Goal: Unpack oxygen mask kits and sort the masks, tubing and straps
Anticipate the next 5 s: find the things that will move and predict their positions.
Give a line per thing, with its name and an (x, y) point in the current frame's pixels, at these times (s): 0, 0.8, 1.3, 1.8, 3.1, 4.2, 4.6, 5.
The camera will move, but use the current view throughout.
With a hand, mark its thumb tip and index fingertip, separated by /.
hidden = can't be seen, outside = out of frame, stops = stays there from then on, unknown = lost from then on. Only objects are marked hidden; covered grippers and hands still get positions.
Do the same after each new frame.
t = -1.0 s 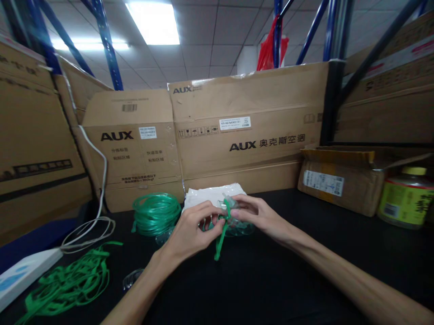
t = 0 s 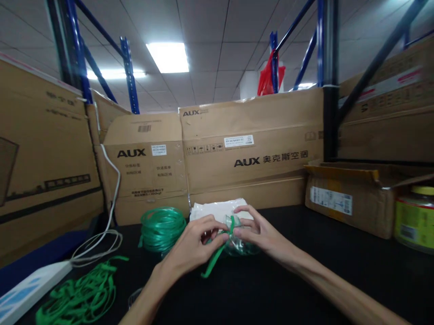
clear green oxygen mask: (239, 230) (239, 240) (238, 242) (237, 249) (239, 243) (243, 233) stops
green elastic strap: (218, 252) (219, 271) (221, 275) (224, 280) (229, 268) (228, 251) (224, 258) (225, 265)
left hand: (228, 236)/(229, 234) (232, 247)/(228, 252) (232, 245)/(225, 252) (231, 252)/(225, 258) (233, 248)/(232, 251) (226, 228)/(227, 226) (235, 241)/(230, 248) (231, 234)/(227, 228)
right hand: (235, 230)/(232, 213) (233, 258)/(223, 231) (231, 255)/(222, 237) (231, 264)/(220, 246) (235, 257)/(225, 238) (238, 240)/(233, 226) stops

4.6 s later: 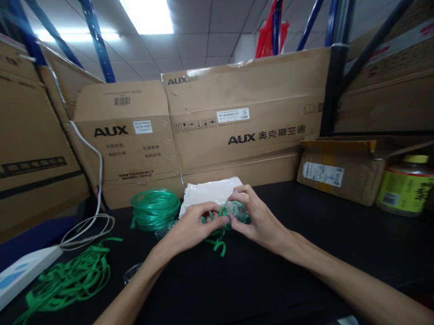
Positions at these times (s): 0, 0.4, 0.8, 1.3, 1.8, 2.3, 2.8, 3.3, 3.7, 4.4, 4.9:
clear green oxygen mask: (237, 212) (238, 209) (238, 208) (238, 210) (240, 205) (238, 209) (247, 195) (257, 215) (278, 255) (271, 263) (272, 262)
green elastic strap: (218, 234) (220, 240) (221, 238) (221, 241) (220, 246) (222, 243) (222, 255) (228, 261) (233, 264) (237, 266) (231, 261)
left hand: (229, 217)/(225, 224) (225, 211)/(221, 205) (224, 211)/(223, 211) (226, 212)/(222, 219) (226, 220)/(221, 227) (226, 215)/(220, 224) (223, 228)/(220, 236) (202, 247)/(207, 250) (217, 267)/(234, 255) (233, 256)/(239, 253) (237, 267)/(242, 264)
right hand: (231, 216)/(226, 202) (232, 214)/(227, 200) (233, 212)/(230, 198) (231, 215)/(228, 201) (234, 206)/(231, 194) (232, 215)/(226, 201) (241, 198)/(239, 184) (245, 223)/(235, 206) (264, 255)/(259, 235) (256, 254)/(248, 239) (258, 251)/(250, 238)

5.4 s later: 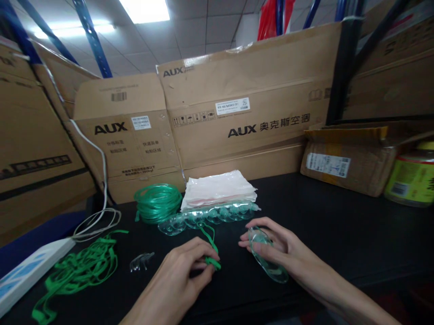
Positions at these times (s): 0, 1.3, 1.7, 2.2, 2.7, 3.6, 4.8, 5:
clear green oxygen mask: (267, 254) (265, 258) (257, 258) (228, 210) (229, 209) (221, 188) (228, 198) (230, 202)
left hand: (213, 266)/(222, 267) (76, 255)/(86, 240) (144, 224)/(145, 220) (223, 194)/(213, 215) (227, 205)/(224, 219) (220, 201)/(221, 189) (222, 195)/(226, 202) (225, 200)/(228, 208)
right hand: (251, 241)/(248, 229) (250, 244)/(244, 232) (244, 257)/(241, 231) (224, 222)/(216, 202) (222, 221)/(221, 195) (229, 194)/(221, 198) (227, 199)/(223, 192) (228, 202)/(225, 197)

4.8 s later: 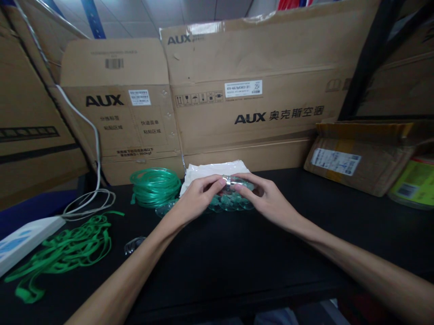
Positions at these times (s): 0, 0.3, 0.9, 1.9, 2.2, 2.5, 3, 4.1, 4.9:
clear green oxygen mask: (234, 186) (236, 190) (237, 190) (241, 191) (240, 190) (241, 190) (242, 191) (239, 189) (237, 186)
left hand: (228, 182)/(231, 190) (231, 187)/(233, 196) (235, 187)/(235, 189) (240, 190)/(243, 191) (239, 189)/(243, 187) (239, 189)/(243, 186) (240, 193)/(240, 191) (232, 195)/(234, 180) (231, 194)/(236, 178)
right hand: (234, 186)/(228, 180) (234, 190)/(230, 185) (236, 186)/(230, 183) (240, 183)/(232, 178) (239, 183)/(230, 177) (239, 185)/(230, 178) (238, 185)/(229, 182) (237, 186)/(239, 178) (239, 193)/(238, 179)

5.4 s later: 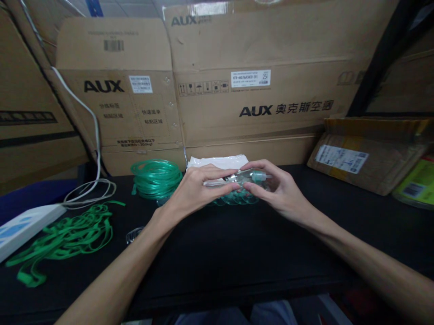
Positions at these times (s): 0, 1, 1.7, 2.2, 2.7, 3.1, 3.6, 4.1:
clear green oxygen mask: (242, 180) (242, 178) (245, 182) (246, 184) (246, 184) (260, 162) (258, 179) (257, 185)
left hand: (236, 188)/(240, 171) (234, 183)/(225, 179) (171, 204)/(171, 197) (153, 240)/(159, 220) (153, 243)/(159, 228) (175, 225)/(180, 210) (247, 195)/(250, 185) (246, 195)/(248, 182)
right hand: (244, 185)/(242, 172) (242, 183)/(240, 175) (241, 186)/(238, 176) (241, 189)/(237, 179) (240, 191)/(236, 180) (257, 163)/(251, 155) (262, 183)/(254, 174) (264, 192)/(254, 179)

